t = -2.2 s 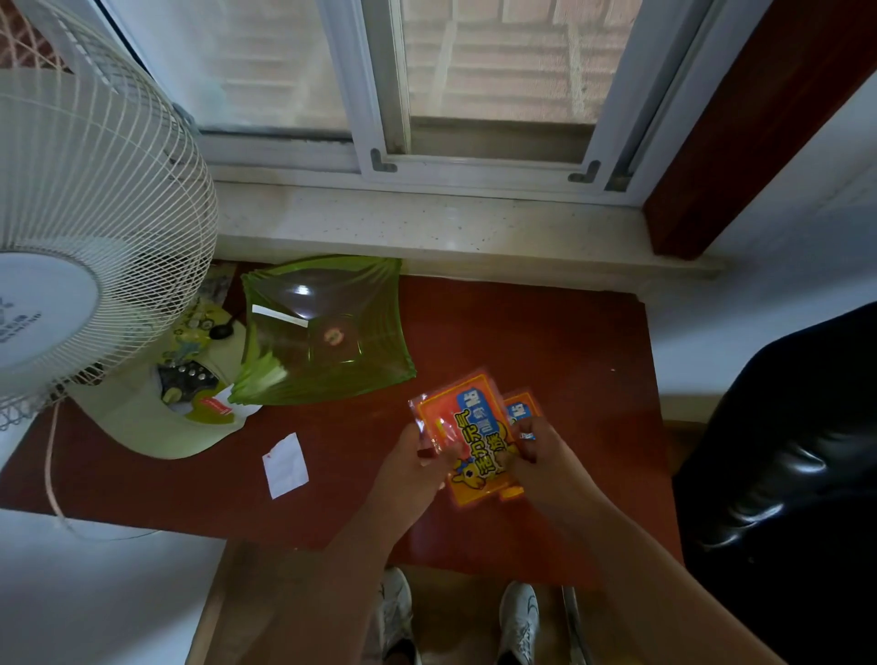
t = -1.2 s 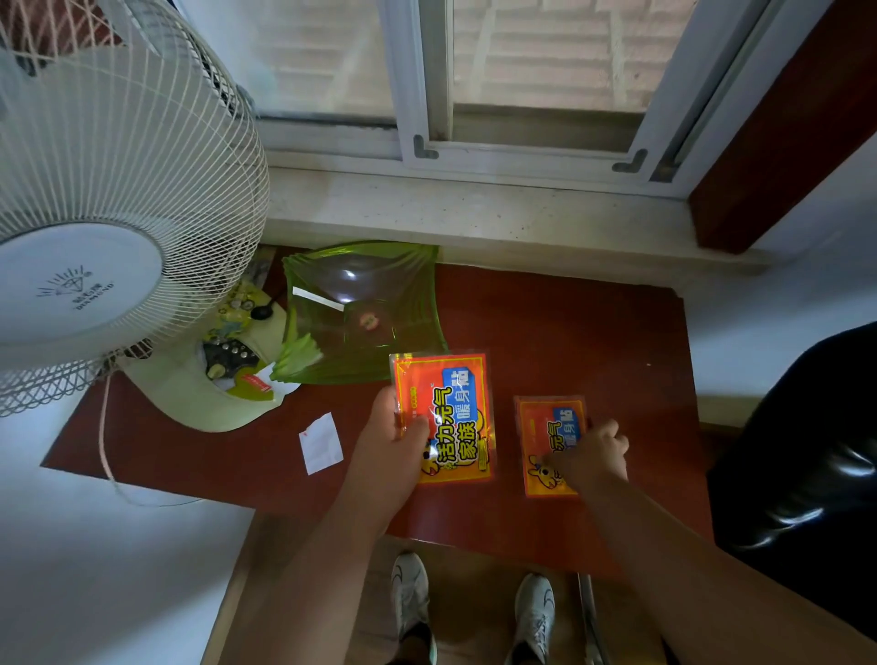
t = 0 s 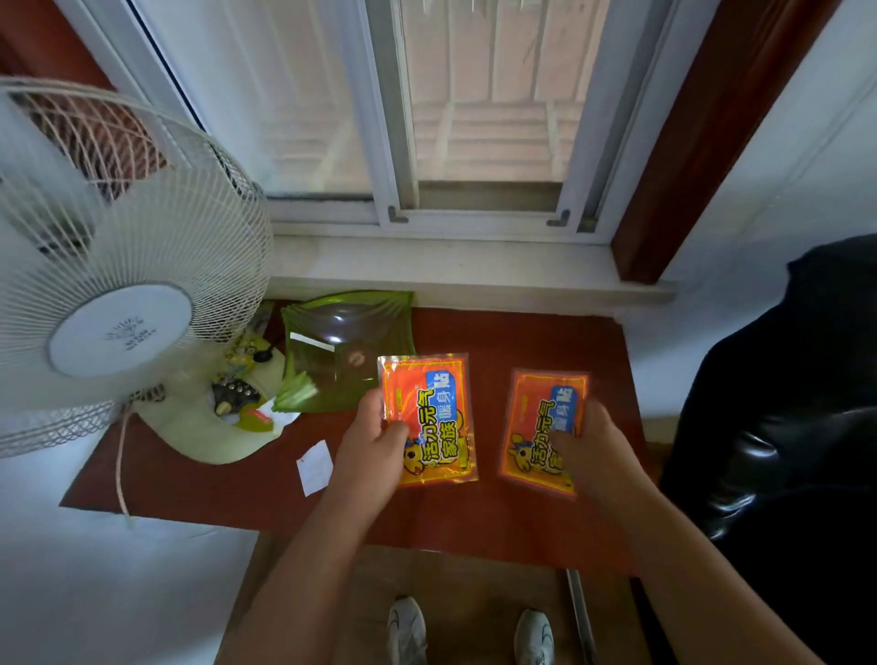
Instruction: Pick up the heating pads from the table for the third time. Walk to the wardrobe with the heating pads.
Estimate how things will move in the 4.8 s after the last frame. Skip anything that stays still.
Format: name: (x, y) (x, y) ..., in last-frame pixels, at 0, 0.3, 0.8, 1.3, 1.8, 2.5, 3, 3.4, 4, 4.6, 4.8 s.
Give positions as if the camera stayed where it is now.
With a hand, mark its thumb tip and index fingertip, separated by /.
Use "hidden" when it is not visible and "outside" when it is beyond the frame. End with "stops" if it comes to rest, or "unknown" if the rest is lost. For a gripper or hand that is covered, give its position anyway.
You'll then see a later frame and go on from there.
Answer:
orange heating pad packet: (428, 420) (442, 385) (508, 363) (582, 330) outside hidden hidden hidden hidden hidden hidden
orange heating pad packet: (545, 431) (576, 367) (687, 354) (785, 416) outside hidden hidden hidden hidden hidden hidden
left hand: (406, 420)/(415, 390) (416, 384)/(423, 345) (487, 359)/(498, 318) (559, 311)/(593, 277) outside unknown
right hand: (555, 430)/(563, 418) (589, 364)/(591, 345) (703, 345)/(733, 327) (791, 428)/(844, 405) outside unknown

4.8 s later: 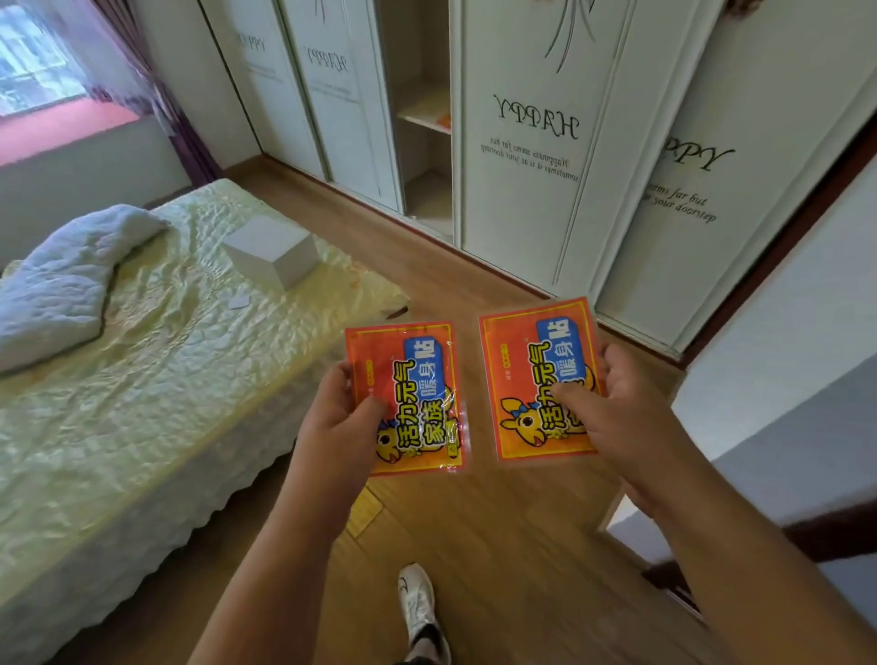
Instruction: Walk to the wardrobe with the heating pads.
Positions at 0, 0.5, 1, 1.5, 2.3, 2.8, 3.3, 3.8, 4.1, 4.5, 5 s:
orange heating pad packet: (403, 398) (393, 249) (406, 189) (466, 124) (460, 85) (438, 78) (461, 46) (466, 41) (453, 41) (432, 28) (424, 26)
orange heating pad packet: (543, 380) (490, 246) (495, 190) (538, 125) (522, 82) (491, 73) (511, 36) (517, 30) (501, 31) (479, 14) (465, 12)
left hand: (382, 401)/(391, 370) (378, 249)/(386, 224) (393, 189)/(401, 165) (451, 120)/(458, 102) (450, 82)/(455, 69) (428, 76)/(432, 64) (451, 45)/(455, 33) (457, 42)/(460, 29) (445, 39)/(447, 29) (425, 28)/(427, 17) (417, 29)/(421, 16)
right hand: (543, 377)/(556, 361) (493, 243)/(506, 225) (499, 190)/(510, 174) (544, 120)/(553, 106) (527, 78)/(536, 66) (495, 70)/(501, 58) (515, 34)/(520, 23) (520, 28)/(524, 18) (504, 29)/(507, 19) (482, 13)/(486, 2) (469, 12)/(472, 2)

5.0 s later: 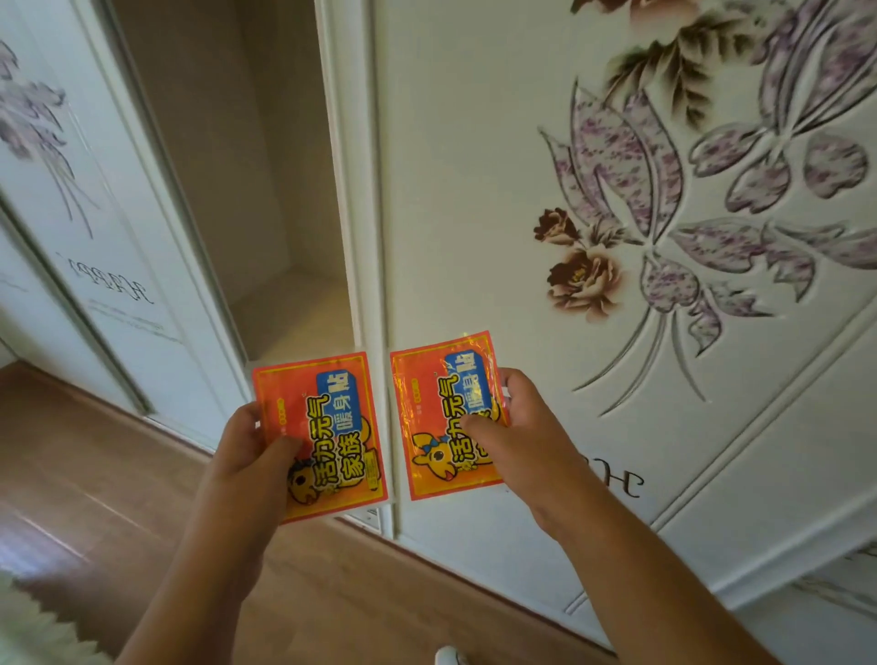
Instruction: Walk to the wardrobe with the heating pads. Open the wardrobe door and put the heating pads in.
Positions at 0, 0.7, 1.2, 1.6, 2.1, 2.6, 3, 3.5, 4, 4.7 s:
orange heating pad packet: (319, 436) (182, 358) (145, 357) (105, 318) (102, 304) (162, 255) (230, 241) (267, 228) (262, 235) (298, 261)
orange heating pad packet: (449, 415) (300, 321) (252, 315) (203, 285) (194, 286) (224, 252) (279, 240) (296, 223) (293, 239) (301, 261)
left hand: (298, 443)/(307, 412) (163, 366)/(163, 337) (122, 364)/(123, 341) (88, 323)/(87, 302) (84, 306)/(86, 290) (148, 254)/(151, 240) (217, 241)/(224, 229) (257, 227)/(266, 216) (251, 232)/(265, 225) (290, 258)/(306, 255)
right hand: (462, 419)/(464, 385) (311, 321)/(307, 299) (257, 311)/(258, 298) (211, 284)/(211, 270) (200, 288)/(201, 272) (225, 253)/(228, 242) (280, 243)/(283, 232) (295, 228)/(297, 209) (295, 244)/(301, 229) (300, 256)/(314, 250)

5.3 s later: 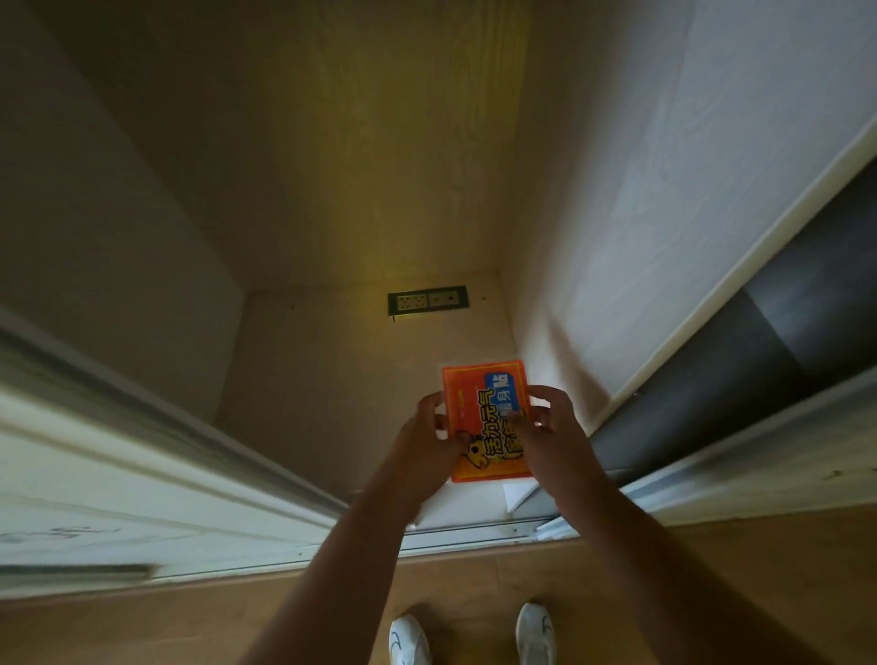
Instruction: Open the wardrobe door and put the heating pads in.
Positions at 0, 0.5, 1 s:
left hand: (467, 438)/(452, 398) (472, 449)/(464, 422) (492, 439)/(490, 411)
right hand: (512, 415)/(521, 393) (501, 443)/(492, 425) (496, 425)/(493, 419)

